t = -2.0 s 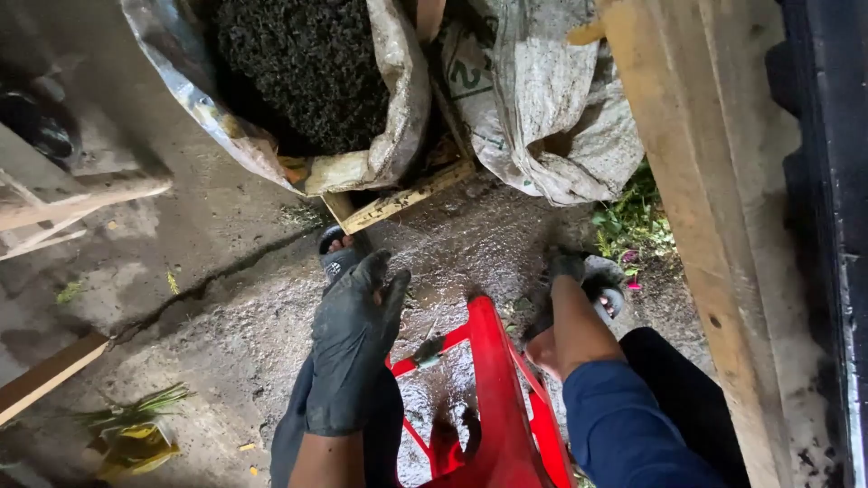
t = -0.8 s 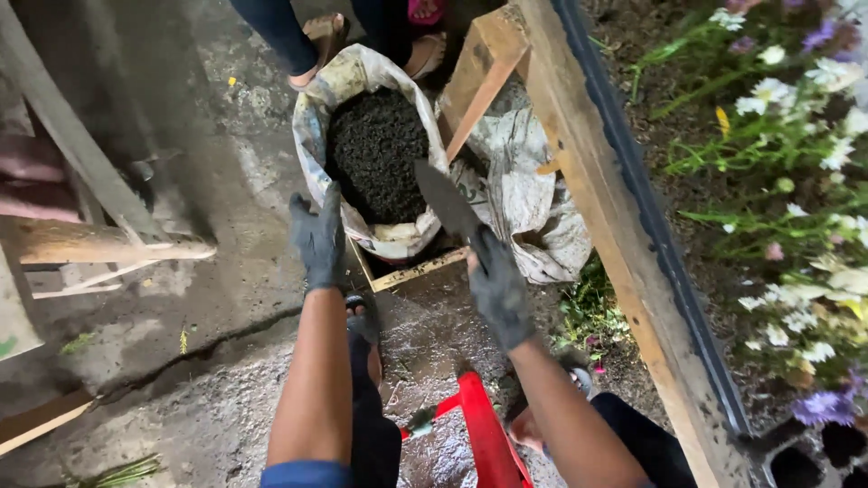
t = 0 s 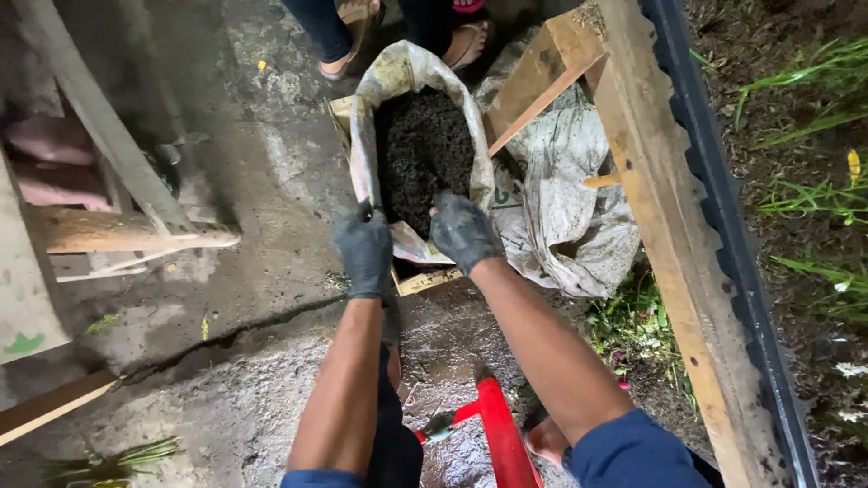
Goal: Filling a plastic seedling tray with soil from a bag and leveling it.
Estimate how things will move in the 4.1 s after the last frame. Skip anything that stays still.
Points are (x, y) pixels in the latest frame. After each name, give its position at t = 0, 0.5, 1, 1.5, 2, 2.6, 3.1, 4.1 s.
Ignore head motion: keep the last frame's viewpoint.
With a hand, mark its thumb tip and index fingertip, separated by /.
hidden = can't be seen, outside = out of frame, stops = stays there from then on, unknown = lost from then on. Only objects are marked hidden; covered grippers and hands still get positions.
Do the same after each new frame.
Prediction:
small metal hand trowel: (437, 184) (435, 201) (441, 202) (445, 240) outside outside outside (561, 381)
left hand: (385, 212)/(380, 208) (383, 209)/(376, 203) (373, 176)/(364, 160) (378, 198)/(365, 177) (646, 448)/(643, 381) outside outside (418, 348)/(412, 326)
right hand: (433, 217)/(438, 215) (436, 213)/(434, 217) (443, 207)/(446, 206) (436, 255)/(440, 240) outside outside outside (573, 455)/(588, 419)

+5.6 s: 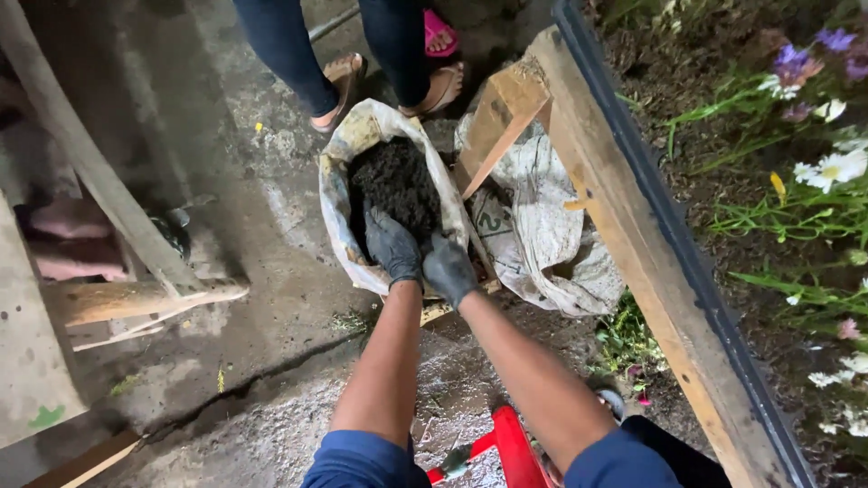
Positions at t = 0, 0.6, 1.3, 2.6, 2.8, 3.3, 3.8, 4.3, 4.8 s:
small metal hand trowel: (426, 233) (417, 248) outside outside outside (558, 412) (394, 153) (440, 207) (430, 212)
left hand: (380, 209)/(367, 203) (350, 230)/(343, 222) (693, 455)/(656, 395) outside outside (453, 416)/(452, 386) (380, 367)/(378, 340) (396, 226)/(393, 203) (362, 204)/(359, 212)
right hand: (420, 246)/(429, 241) (418, 268)/(424, 256) outside outside outside outside/(600, 469) (427, 184)/(406, 146) (434, 234)/(448, 240) (432, 243)/(439, 237)

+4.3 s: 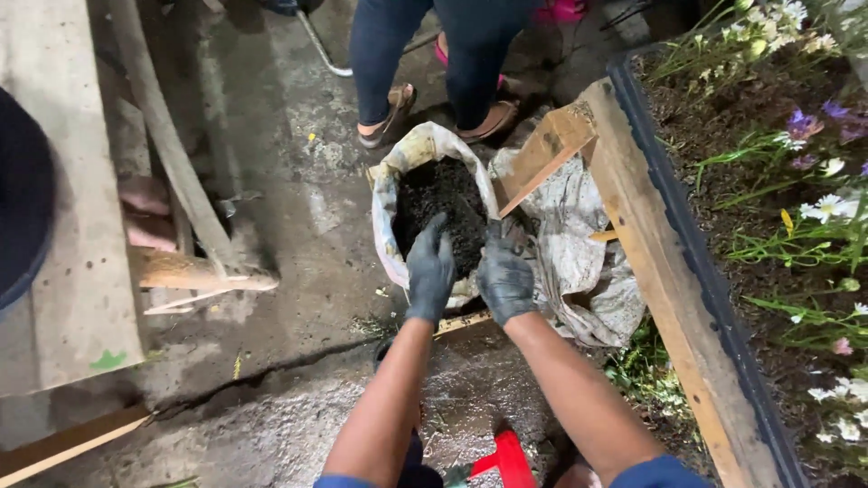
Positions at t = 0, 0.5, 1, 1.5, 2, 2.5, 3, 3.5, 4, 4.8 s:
small metal hand trowel: (486, 224) (467, 232) (452, 249) (448, 247) (510, 304) outside outside outside outside outside
left hand: (445, 235)/(444, 215) (408, 216)/(402, 224) (410, 245)/(399, 228) (400, 243)/(385, 225) (417, 238)/(404, 217) outside outside outside outside outside
right hand: (477, 247)/(488, 254) (465, 260)/(471, 256) (447, 268)/(447, 262) (444, 258)/(452, 246) (512, 330)/(513, 299) outside outside outside outside outside

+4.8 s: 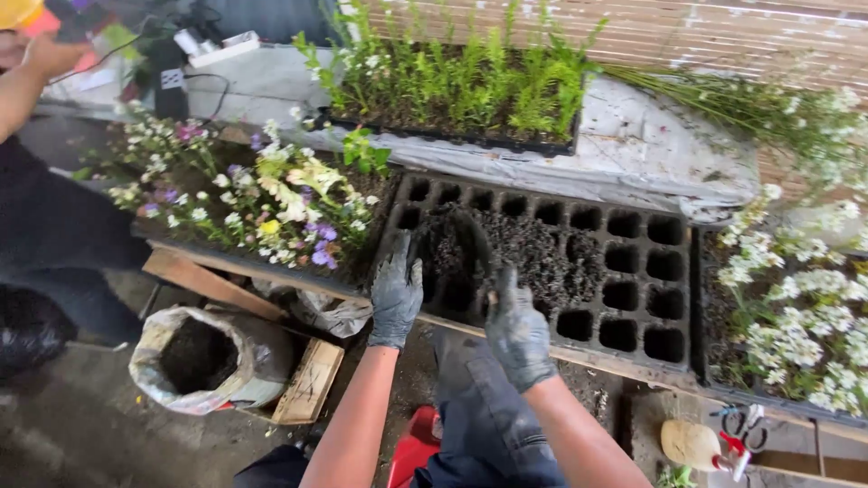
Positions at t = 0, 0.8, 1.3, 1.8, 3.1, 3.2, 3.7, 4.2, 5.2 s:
small metal hand trowel: (476, 245) (240, 347) (198, 337) (199, 371) (235, 351) (237, 360) (231, 366) (173, 357) (637, 303)
left hand: (423, 257)/(408, 229) (236, 409)/(219, 395) (219, 414)/(201, 406) (217, 413)/(202, 407) (236, 381)/(221, 387) (230, 383)/(210, 386) (168, 382)/(173, 382) (202, 371)/(186, 377) (600, 244)/(587, 230)
right hand: (495, 298)/(510, 268) (294, 366)/(270, 351) (232, 341)/(210, 335) (222, 368)/(217, 369) (246, 366)/(245, 348) (252, 374)/(252, 357) (226, 375)/(236, 367) (168, 362)/(183, 351) (632, 322)/(650, 307)

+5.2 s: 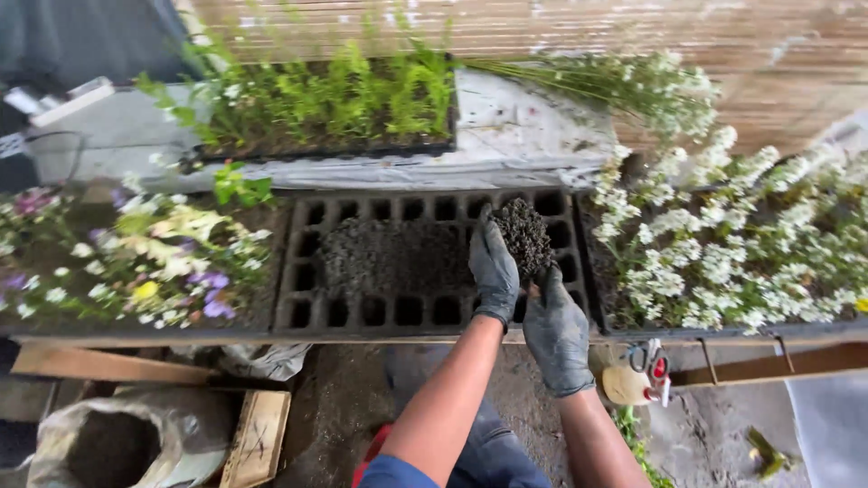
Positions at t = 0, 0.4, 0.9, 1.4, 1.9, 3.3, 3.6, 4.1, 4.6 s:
small metal hand trowel: (534, 264) (566, 247) (564, 246) (555, 243) (517, 253) (325, 271) (370, 238) (403, 249) (384, 264)
left hand: (490, 218)/(479, 209) (527, 233)/(519, 207) (514, 253)/(510, 224) (526, 270)/(528, 246) (485, 248)/(479, 226) (296, 248)/(300, 243) (294, 249)/(296, 247) (341, 269)/(324, 244) (351, 259)/(330, 229)
right hand: (533, 282)/(547, 265) (565, 296)/(587, 271) (568, 297)/(582, 272) (559, 297)/(573, 276) (525, 312)/(535, 282) (356, 315)/(362, 284) (402, 284)/(394, 247) (439, 297)/(427, 266) (435, 300)/(420, 263)

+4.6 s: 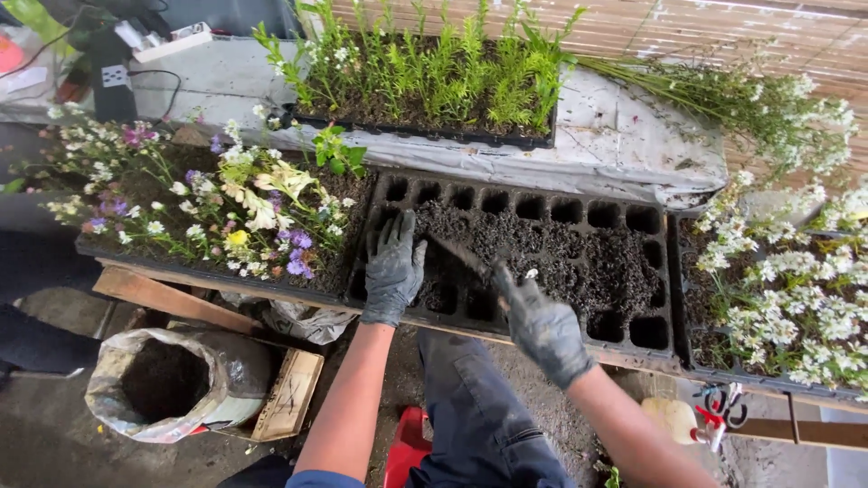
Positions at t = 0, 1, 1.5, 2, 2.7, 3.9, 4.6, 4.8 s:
small metal hand trowel: (464, 256) (574, 269) (458, 261) (421, 215) (498, 260) (514, 230) (531, 258) (451, 245)
left hand: (426, 244)/(411, 211) (508, 258)/(504, 226) (398, 247)/(383, 225) (390, 237)/(369, 226) (401, 241)/(397, 218) (414, 230)/(403, 219) (398, 259)/(392, 230) (387, 281)/(385, 253)
right hand: (509, 302)/(501, 262) (576, 316)/(589, 301) (493, 296)/(488, 265) (472, 232)/(467, 218) (527, 316)/(532, 281) (537, 269)/(544, 248) (549, 307)/(558, 278) (491, 296)/(496, 261)

